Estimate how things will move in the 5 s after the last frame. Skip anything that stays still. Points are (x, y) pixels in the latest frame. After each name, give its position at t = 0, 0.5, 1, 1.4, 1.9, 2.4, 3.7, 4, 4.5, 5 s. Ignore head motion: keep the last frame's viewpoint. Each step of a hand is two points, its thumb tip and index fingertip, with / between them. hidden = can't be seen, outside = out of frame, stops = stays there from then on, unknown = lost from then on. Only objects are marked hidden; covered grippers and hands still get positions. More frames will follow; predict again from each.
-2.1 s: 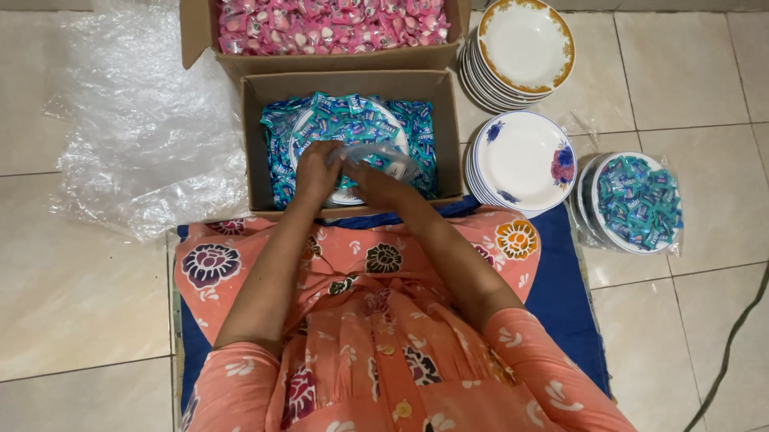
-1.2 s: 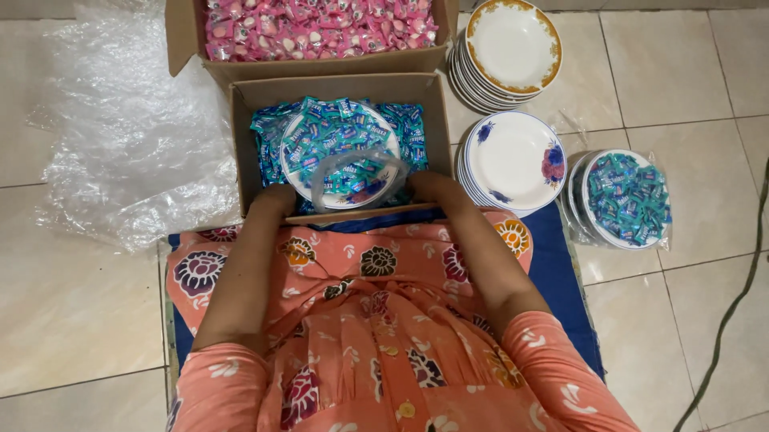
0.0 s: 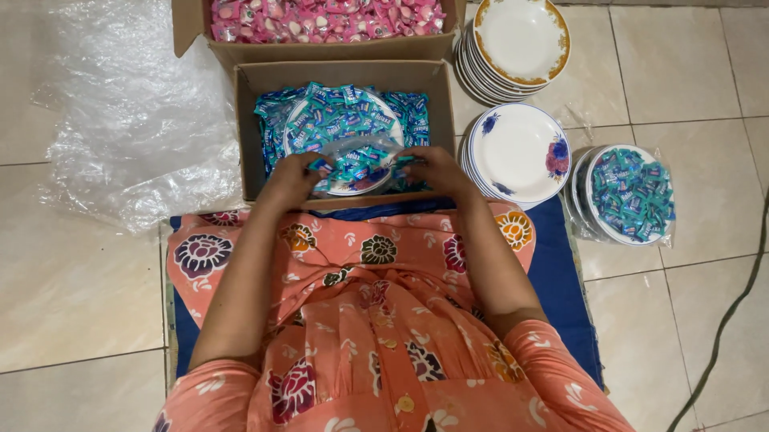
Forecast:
handful of blue wrapped candies: hidden hidden hidden hidden (426, 158) (394, 164) hidden hidden hidden hidden
handful of blue wrapped candies: hidden hidden hidden hidden hidden hidden hidden hidden (428, 151) (396, 156)
left hand: (326, 175)/(334, 163) (313, 147)/(319, 141) (301, 200)/(296, 199) (285, 196)/(285, 192) (286, 195)/(290, 192) (300, 199)/(308, 187) (299, 198)/(297, 197) (294, 195)/(290, 191) (286, 180)/(285, 183) (304, 175)/(308, 175)
right hand: (404, 171)/(397, 157) (401, 143)/(393, 131) (402, 196)/(407, 187) (421, 185)/(417, 180) (424, 168)/(418, 155) (393, 171)/(390, 158) (406, 187)/(407, 182) (419, 171)/(420, 168) (428, 157)/(431, 158) (402, 161)/(402, 156)

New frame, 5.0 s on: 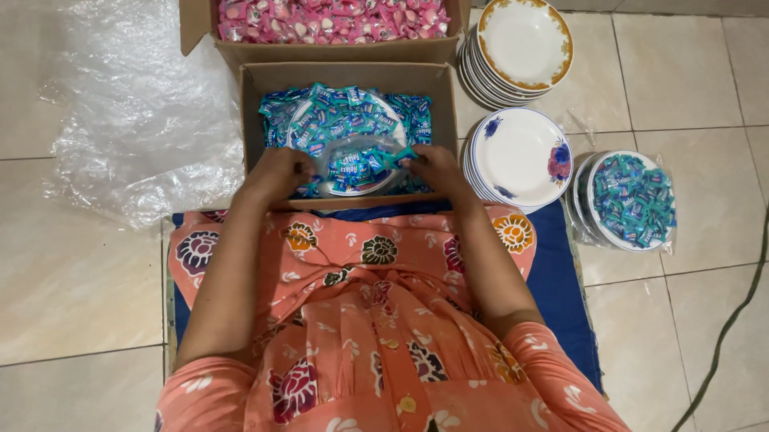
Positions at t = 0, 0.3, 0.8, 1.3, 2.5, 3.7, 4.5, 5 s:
handful of blue wrapped candies: (398, 158) (377, 157) hidden hidden hidden hidden hidden hidden
handful of blue wrapped candies: (310, 184) (350, 164) hidden hidden hidden hidden hidden hidden
left hand: (307, 175)/(310, 174) (346, 168)/(354, 157) (313, 204)/(305, 200) (300, 198)/(297, 194) (329, 179)/(320, 145) (327, 192)/(334, 172) (306, 179)/(301, 172) (293, 198)/(287, 194)
right hand: (404, 164)/(404, 159) (393, 157)/(383, 145) (401, 193)/(411, 190) (423, 183)/(422, 180) (352, 186)/(341, 163) (347, 192)/(346, 190) (422, 163)/(420, 158) (407, 186)/(409, 175)

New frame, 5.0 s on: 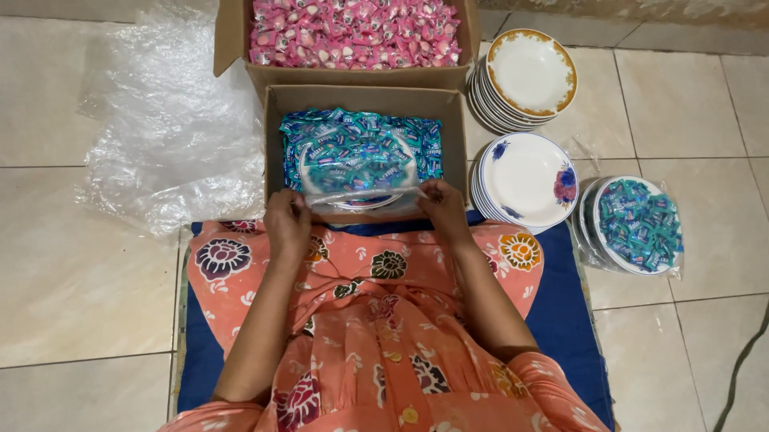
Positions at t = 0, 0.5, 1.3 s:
clear plastic bag holding a plate of blue candies: (357, 164) (357, 167) (360, 182)
left hand: (304, 209)/(299, 205) (315, 216)/(309, 213) (303, 245)/(302, 237)
right hand: (414, 201)/(416, 190) (417, 202)/(421, 195) (436, 227)/(433, 212)

